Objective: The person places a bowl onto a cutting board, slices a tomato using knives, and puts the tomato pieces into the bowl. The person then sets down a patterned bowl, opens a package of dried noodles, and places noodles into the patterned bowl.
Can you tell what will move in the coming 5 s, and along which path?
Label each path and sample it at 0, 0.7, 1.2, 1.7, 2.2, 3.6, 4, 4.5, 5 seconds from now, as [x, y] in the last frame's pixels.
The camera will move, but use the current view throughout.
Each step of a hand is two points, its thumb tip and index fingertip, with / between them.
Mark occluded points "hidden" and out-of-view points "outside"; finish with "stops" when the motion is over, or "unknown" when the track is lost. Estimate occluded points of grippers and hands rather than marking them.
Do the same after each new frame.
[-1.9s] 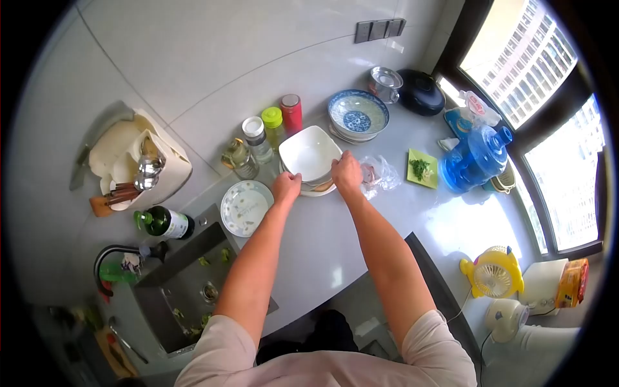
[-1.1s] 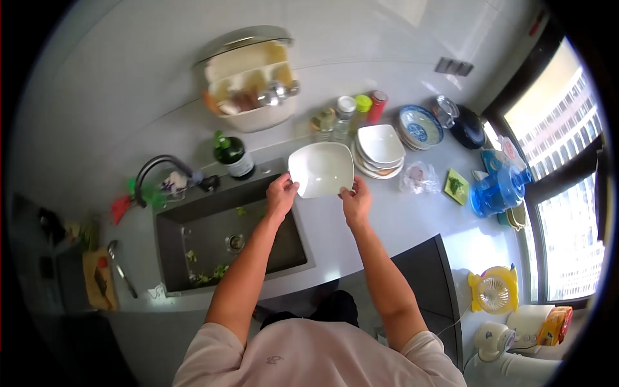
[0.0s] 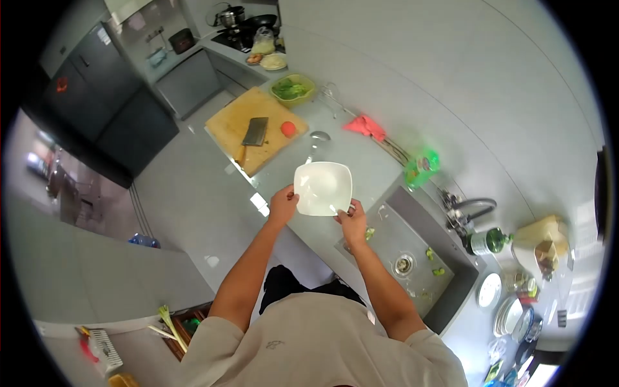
white square bowl: [322, 189] [259, 137] [252, 111] [253, 100] stops
cleaver with wooden handle: [253, 135] [253, 135] [253, 135] [253, 135] [255, 128] [233, 122] [233, 124] [234, 125] [238, 126]
red tomato: [288, 129] [288, 129] [288, 129] [288, 129] [289, 128] [242, 137] [243, 135] [241, 134] [238, 134]
left hand: [298, 196]/[298, 189] [232, 139]/[235, 134] [230, 110]/[235, 106] [238, 93]/[243, 87] [278, 125]/[288, 116] [238, 131]/[239, 132] stops
right hand: [340, 211]/[345, 201] [256, 144]/[264, 142] [249, 115]/[255, 113] [245, 115]/[253, 118] [243, 149]/[249, 146] [231, 136]/[235, 134] [232, 138]/[234, 135] [233, 137]/[234, 137] [238, 141]/[240, 143]

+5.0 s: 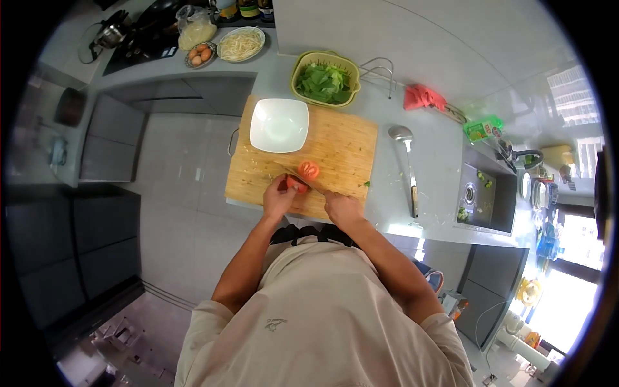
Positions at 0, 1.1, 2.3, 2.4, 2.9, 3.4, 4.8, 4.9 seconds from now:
cleaver with wooden handle: [306, 180] [345, 186] [333, 178] [332, 178] [342, 192] [329, 180] [329, 187] [329, 189]
red tomato: [296, 184] [273, 169] stops
cut tomato half: [309, 170] [310, 167] [320, 176] stops
left hand: [295, 185]/[288, 176] [319, 178]/[300, 162] [322, 185]/[317, 171] [321, 185]/[316, 171] [320, 186]/[316, 172] [319, 187]/[316, 174] [317, 187]/[312, 177] [318, 187]/[311, 177]
right hand: [330, 203]/[331, 201] [357, 212]/[359, 206] [352, 204]/[351, 202] [349, 204]/[349, 202] [357, 214]/[358, 212] [345, 205]/[346, 205] [349, 213]/[351, 212] [349, 214]/[351, 213]

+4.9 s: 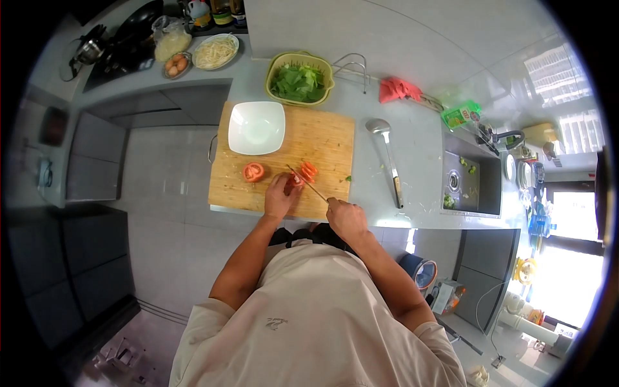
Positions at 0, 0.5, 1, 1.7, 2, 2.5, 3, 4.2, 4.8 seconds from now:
cleaver with wooden handle: [309, 184] [305, 181] [307, 187] [310, 187] [306, 190] [304, 190] [339, 193] [285, 147] [296, 165]
cut tomato half: [303, 175] [304, 174] [303, 175] [304, 175] [304, 175] [304, 176] [304, 176] hidden [263, 132]
left hand: [299, 185]/[292, 176] [297, 187]/[292, 176] [296, 188]/[290, 178] [295, 188]/[289, 178] [295, 188]/[289, 178] [292, 188]/[288, 179] [306, 186]/[294, 164] [274, 119]/[272, 118] [251, 178]/[238, 165]
right hand: [333, 209]/[334, 208] [326, 204]/[327, 203] [332, 212]/[333, 211] [329, 210]/[332, 210] [328, 212]/[331, 213] [325, 212]/[325, 210] [340, 214]/[338, 222] [285, 167]/[285, 170] [305, 194]/[305, 196]

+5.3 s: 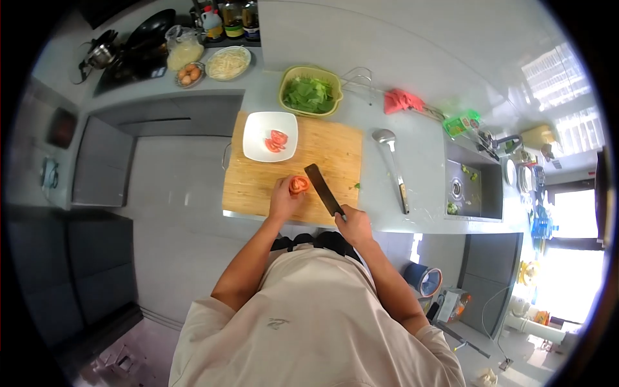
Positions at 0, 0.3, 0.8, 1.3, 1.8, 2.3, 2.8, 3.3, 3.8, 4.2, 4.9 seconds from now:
cleaver with wooden handle: [324, 191] [326, 194] [325, 200] [313, 191] [328, 191] [344, 191] [339, 188] [331, 183] [331, 188] [326, 185] [327, 191]
red tomato: [298, 185] [303, 185] [304, 186] [298, 189] [280, 185] stops
left hand: [301, 192]/[294, 176] [306, 192]/[298, 178] [308, 191]/[296, 181] [304, 193]/[294, 183] [305, 194]/[298, 175] [320, 184]/[317, 169] [319, 182]/[318, 176] [315, 183]/[316, 177] [312, 185]/[312, 179] stops
right hand: [338, 213]/[342, 214] [342, 218]/[345, 218] [343, 220]/[346, 221] [330, 206]/[329, 206] [342, 216]/[346, 218] [357, 217]/[360, 220] [360, 212]/[360, 212] [349, 204]/[352, 205] [351, 211]/[354, 213] [345, 207]/[345, 206] [348, 214]/[348, 214]

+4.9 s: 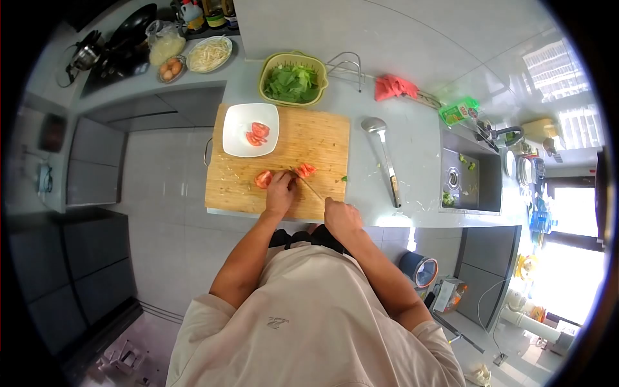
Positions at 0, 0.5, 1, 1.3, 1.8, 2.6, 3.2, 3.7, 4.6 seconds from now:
cleaver with wooden handle: [309, 187] [328, 181] [320, 186] [303, 169] [276, 156] [308, 184] [308, 191] [301, 192] [295, 184]
red tomato: [264, 179] [264, 179] [264, 179] [264, 179] [264, 179] [286, 176] [284, 179] [283, 180] [271, 179]
left hand: [292, 182]/[294, 175] [294, 183]/[294, 165] [303, 178]/[306, 159] [293, 166]/[284, 146] [255, 149]/[252, 132] [279, 179]/[279, 167] [284, 186]/[279, 172] [284, 188]/[276, 173] [271, 182]/[266, 167]
right hand: [332, 211]/[332, 210] [335, 206]/[341, 213] [322, 207]/[323, 211] [309, 194]/[311, 198] [280, 175]/[283, 181] [322, 207]/[329, 208] [326, 212]/[330, 213] [323, 215]/[325, 217] [315, 206]/[319, 207]

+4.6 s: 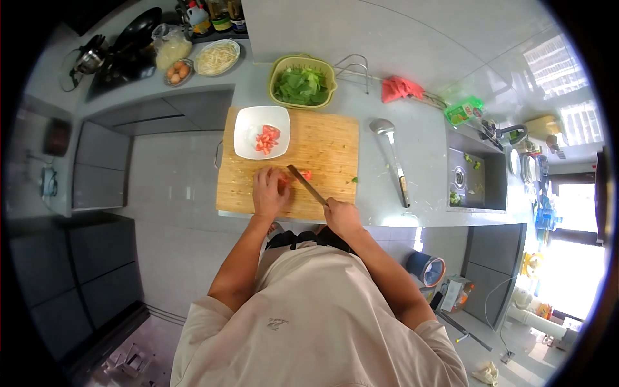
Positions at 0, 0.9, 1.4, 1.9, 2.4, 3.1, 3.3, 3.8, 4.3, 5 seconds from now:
cleaver with wooden handle: [308, 186] [325, 184] [316, 178] [319, 182] [316, 182] [329, 188] [321, 185] [294, 158] [320, 181] [303, 185]
left hand: [283, 184]/[279, 169] [309, 182]/[307, 171] [307, 183]/[305, 172] [306, 182]/[303, 173] [306, 183]/[303, 172] [310, 181]/[311, 159] [311, 177]/[307, 159] [270, 147]/[264, 133] [276, 183]/[272, 169] [279, 185]/[277, 174]
right hand: [328, 207]/[331, 208] [345, 205]/[348, 207] [335, 199]/[337, 198] [342, 204]/[346, 206] [337, 204]/[338, 203] [333, 208]/[334, 211] [324, 208]/[325, 208] [300, 180]/[303, 185] [326, 204]/[329, 207] [318, 208]/[326, 209]

